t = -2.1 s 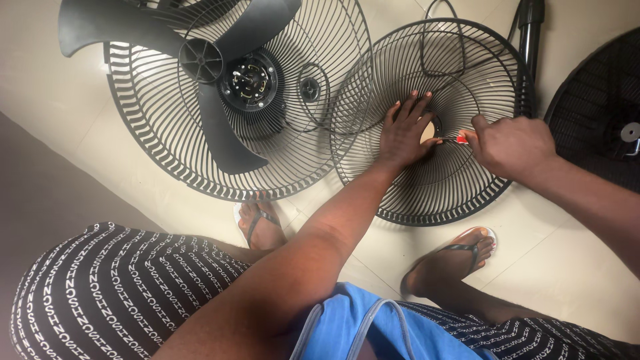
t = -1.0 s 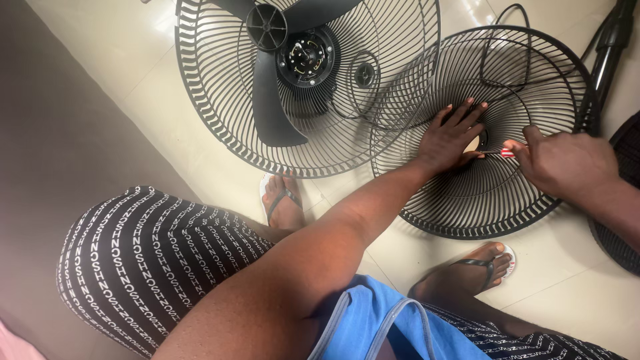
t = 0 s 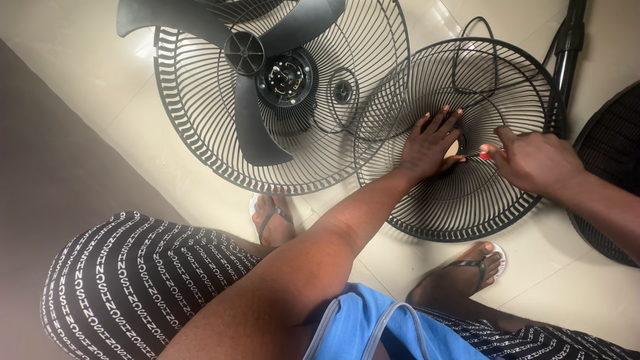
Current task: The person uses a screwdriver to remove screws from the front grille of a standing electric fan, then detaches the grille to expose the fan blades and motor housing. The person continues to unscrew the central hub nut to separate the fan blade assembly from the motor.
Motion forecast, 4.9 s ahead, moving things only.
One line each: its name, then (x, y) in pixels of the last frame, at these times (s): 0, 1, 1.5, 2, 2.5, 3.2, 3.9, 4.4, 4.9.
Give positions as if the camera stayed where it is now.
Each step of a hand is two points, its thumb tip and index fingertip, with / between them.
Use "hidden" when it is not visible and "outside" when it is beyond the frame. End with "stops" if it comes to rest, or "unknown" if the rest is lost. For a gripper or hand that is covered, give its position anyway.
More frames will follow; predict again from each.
red and white flag-pattern screwdriver: (485, 155) (489, 154) (486, 156) (488, 158) (487, 138) (406, 130) (405, 121) (407, 124) (411, 114)
black three-blade fan propeller: (244, 52) (244, 52) (244, 52) (244, 52) (244, 52) (267, 53) (274, 65) (272, 21) outside
left hand: (463, 160)/(457, 131) (461, 162)/(452, 133) (459, 161)/(452, 132) (458, 146)/(461, 125) (350, 113)/(355, 103) (173, 30)/outside (193, 71)/(193, 27) unknown
right hand: (494, 155)/(500, 132) (503, 165)/(497, 141) (490, 162)/(494, 149) (498, 171)/(489, 153) (477, 147)/(488, 131) (416, 137)/(402, 122) (409, 134)/(410, 115) (409, 133)/(402, 114) (410, 121)/(404, 104)

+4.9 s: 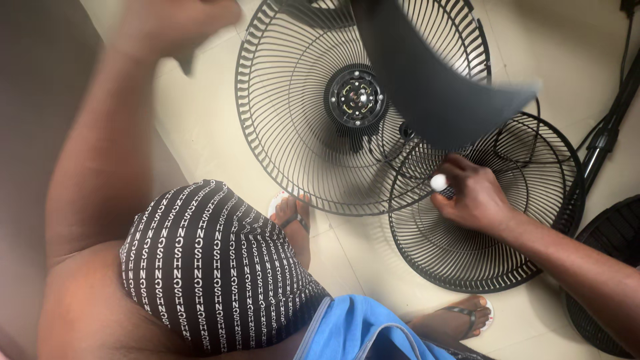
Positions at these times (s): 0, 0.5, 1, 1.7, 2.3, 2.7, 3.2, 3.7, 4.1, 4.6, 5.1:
red and white flag-pattern screwdriver: (443, 186) (488, 193) (479, 190) (479, 195) (522, 212) (483, 247) (411, 251) (393, 240) stops
black three-blade fan propeller: (370, 5) (368, 87) (361, 74) (367, 74) (360, 67) stops
black rear fan grille with motor: (356, 97) (356, 97) (356, 97) (356, 97) (356, 97) (356, 97) (356, 97) (344, 90) (335, 87) (335, 89) (342, 87)
left hand: (243, 28)/(235, 18) (295, 89)/(297, 56) (291, 93)/(297, 60) (281, 39)/(278, 18) (279, 17)/(274, 4) outside (206, 16)/(208, 15) (205, 57)/(220, 80) (210, 70)/(219, 94) (214, 71)/(220, 102) (222, 83)/(226, 98)
right hand: (439, 191)/(440, 175) (465, 163)/(469, 156) (461, 166)/(461, 157) (464, 165)/(460, 161) (515, 187)/(511, 176) (461, 205)/(463, 214) (392, 214)/(379, 211) (380, 205)/(363, 202) (383, 198)/(369, 207) (382, 199)/(372, 207) (382, 202)/(374, 209)

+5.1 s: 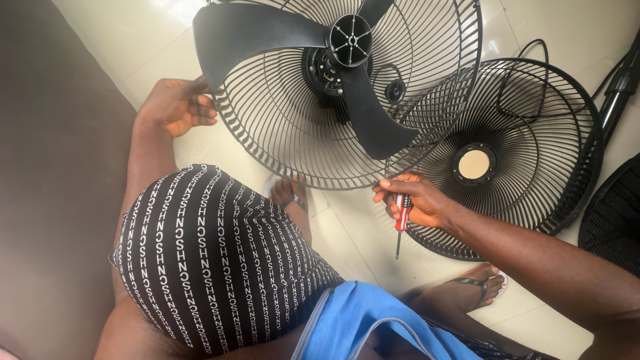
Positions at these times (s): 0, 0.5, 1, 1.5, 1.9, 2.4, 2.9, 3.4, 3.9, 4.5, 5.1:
red and white flag-pattern screwdriver: (402, 217) (403, 217) (412, 217) (462, 144) (479, 76) (484, 62) (489, 63) (550, 89) (637, 165) (565, 213) (574, 207)
black rear fan grille with motor: (333, 67) (335, 68) (333, 77) (340, 73) (343, 68) (341, 69) (336, 71) (366, 57) stops
left hand: (208, 77)/(213, 91) (210, 76)/(219, 88) (203, 85)/(216, 95) (208, 79)/(218, 88) (204, 81)/(220, 88) (205, 86)/(219, 93) (201, 88)/(214, 97) (186, 53)/(195, 72) (413, 94)/(414, 60) (460, 206)/(465, 200) (463, 190)/(472, 190)
right hand: (386, 183)/(378, 191) (384, 185)/(378, 192) (391, 189)/(393, 190) (472, 98)/(468, 107) (482, 19)/(471, 20) (479, 18)/(474, 17) (473, 18)/(467, 17) (533, 65)/(528, 59) (612, 162)/(601, 157) (562, 181)/(561, 196) (579, 177)/(572, 195)

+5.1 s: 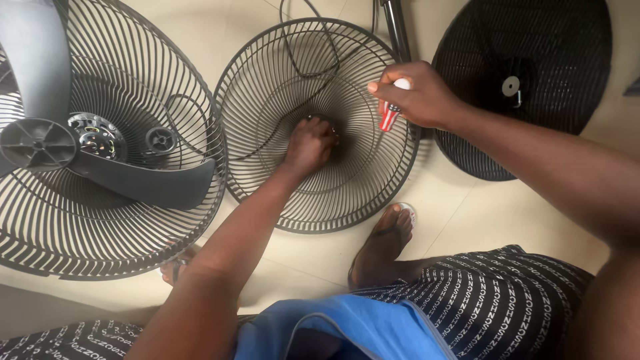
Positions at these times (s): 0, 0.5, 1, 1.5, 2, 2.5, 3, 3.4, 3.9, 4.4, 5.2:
red and white flag-pattern screwdriver: (389, 115) (376, 112) (356, 105) (347, 104) (339, 104) (335, 107) (332, 107) (334, 110) stops
left hand: (330, 146)/(335, 141) (309, 126)/(308, 124) (302, 121)/(299, 113) (317, 135)/(308, 117) (314, 124)/(309, 115) stops
right hand: (371, 90)/(383, 104) (361, 97)/(375, 99) (355, 105)/(357, 97) (342, 107)/(348, 96) (333, 108)/(340, 98) (330, 111)/(338, 100) (329, 111)/(337, 100) (330, 116)/(338, 104) (329, 117)/(337, 105) (328, 118)/(336, 107) (322, 117)/(339, 106)

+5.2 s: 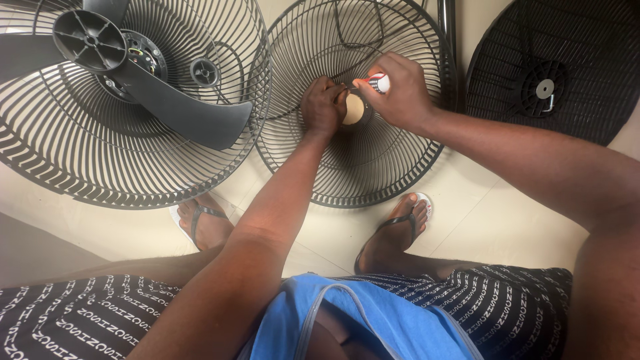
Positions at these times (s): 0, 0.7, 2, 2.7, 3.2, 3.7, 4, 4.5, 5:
red and white flag-pattern screwdriver: (370, 83) (354, 83) (364, 83) (361, 82) (369, 83) (358, 84) (365, 78) (360, 80) (360, 81)
right hand: (357, 86)/(376, 77) (347, 91)/(363, 65) (360, 89)/(369, 52) (365, 84)/(381, 69) (366, 88)/(363, 56) (359, 96)/(358, 69) (358, 86)/(369, 63) (372, 88)/(364, 71) (379, 88)/(359, 71)

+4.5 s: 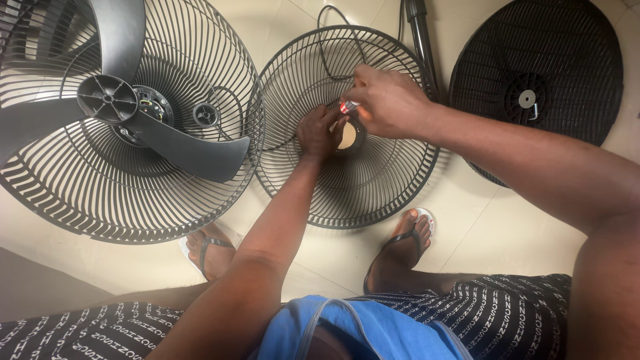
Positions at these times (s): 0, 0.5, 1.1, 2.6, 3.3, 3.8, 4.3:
red and white flag-pattern screwdriver: (347, 106) (347, 107) (346, 102) (347, 105) (345, 103) (348, 104) (362, 97)
right hand: (359, 112)/(349, 97) (365, 112)/(345, 98) (347, 115)/(364, 97) (340, 114)/(352, 97) (344, 113)/(352, 99) (353, 118)/(355, 101) (375, 105)/(369, 84)

